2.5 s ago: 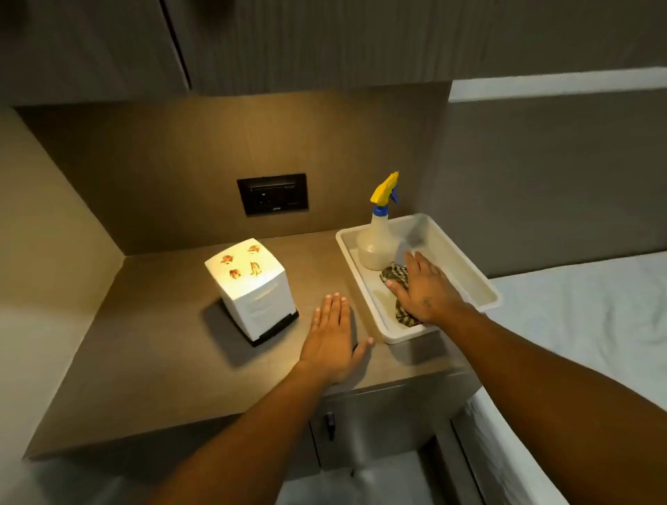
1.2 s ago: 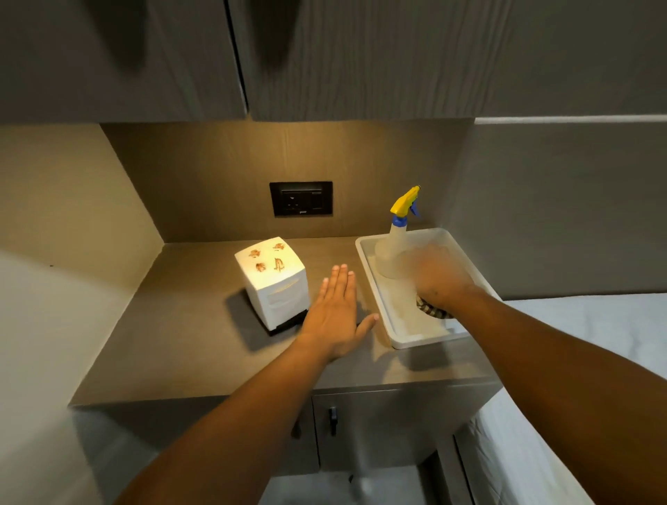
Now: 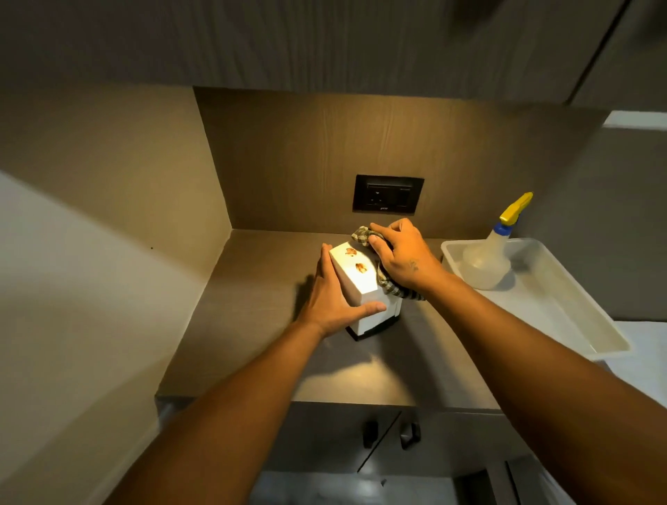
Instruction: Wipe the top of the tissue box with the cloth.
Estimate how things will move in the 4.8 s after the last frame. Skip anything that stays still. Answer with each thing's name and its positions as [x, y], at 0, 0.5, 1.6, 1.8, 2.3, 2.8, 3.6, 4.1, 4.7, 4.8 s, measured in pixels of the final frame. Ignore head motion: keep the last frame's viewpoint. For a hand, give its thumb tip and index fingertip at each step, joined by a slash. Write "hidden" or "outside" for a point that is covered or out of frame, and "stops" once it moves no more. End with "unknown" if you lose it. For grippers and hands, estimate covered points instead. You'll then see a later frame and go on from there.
striped checkered cloth: [384, 266] [383, 269] [393, 274] [376, 260] [368, 258] [362, 250] [363, 251] [361, 244] [357, 239] [366, 236]
left hand: [385, 308]/[323, 244] [381, 311]/[334, 257] [381, 312]/[336, 257] [381, 312]/[337, 258] [382, 313]/[336, 257] [384, 309]/[336, 255] [383, 311]/[348, 259] [383, 314]/[338, 257] [383, 315]/[338, 261] [384, 313]/[342, 262]
right hand: [372, 233]/[374, 223] [368, 243]/[366, 224] [379, 254]/[376, 234] [363, 242]/[362, 225] [357, 236]/[357, 223] [353, 234]/[352, 223] [350, 271]/[340, 252] [356, 244]/[350, 231] [352, 239]/[349, 235] [342, 250]/[341, 244]

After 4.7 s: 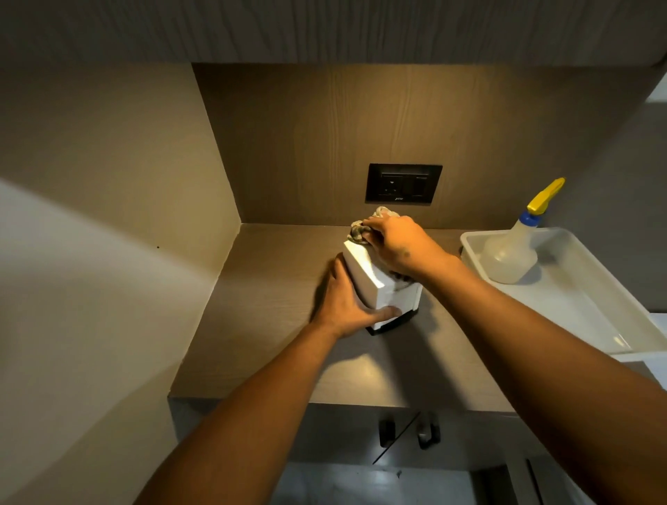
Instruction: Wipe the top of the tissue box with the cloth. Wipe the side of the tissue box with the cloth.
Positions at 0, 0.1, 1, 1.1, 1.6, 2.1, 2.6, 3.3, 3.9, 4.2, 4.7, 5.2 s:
striped checkered cloth: [371, 233] [382, 230] [383, 235] [383, 236] [397, 254] [441, 298] [435, 308] [392, 293] [393, 288] [393, 280] [398, 273] [391, 294]
white tissue box: [381, 282] [379, 287] [380, 279] [379, 279] [380, 278] [404, 283] [388, 284] [383, 279] [380, 279] [377, 281] [383, 282] [378, 277]
left hand: [400, 313]/[351, 256] [402, 311]/[355, 257] [400, 313]/[350, 256] [399, 313]/[350, 256] [397, 312]/[349, 254] [421, 228]/[372, 202] [400, 244]/[385, 220] [393, 241]/[384, 216] [390, 240]/[385, 216] stops
right hand: [366, 233]/[362, 228] [356, 245]/[354, 239] [379, 223]/[376, 225] [384, 230]/[380, 227] [389, 220]/[382, 221] [459, 268]/[446, 268] [454, 279]/[442, 282] [416, 270]/[402, 265] [413, 256]/[406, 248] [410, 251]/[405, 236] [410, 240]/[403, 231] [409, 265]/[405, 252]

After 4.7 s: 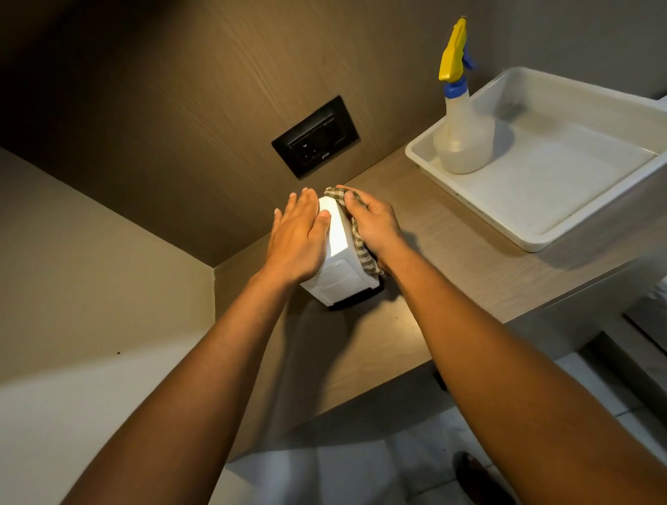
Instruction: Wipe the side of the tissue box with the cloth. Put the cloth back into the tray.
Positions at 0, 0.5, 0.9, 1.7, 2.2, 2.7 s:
striped checkered cloth: [356, 234] [357, 262] [366, 259] [364, 254] [365, 260] [546, 150]
left hand: [321, 209]/[310, 188] [320, 211]/[311, 190] [321, 209]/[310, 189] [322, 211]/[311, 189] [324, 210]/[311, 190] [460, 194]/[423, 163]
right hand: [346, 196]/[337, 191] [355, 223]/[348, 212] [364, 217]/[356, 215] [363, 211]/[352, 217] [367, 213]/[351, 216] [538, 96]/[526, 108]

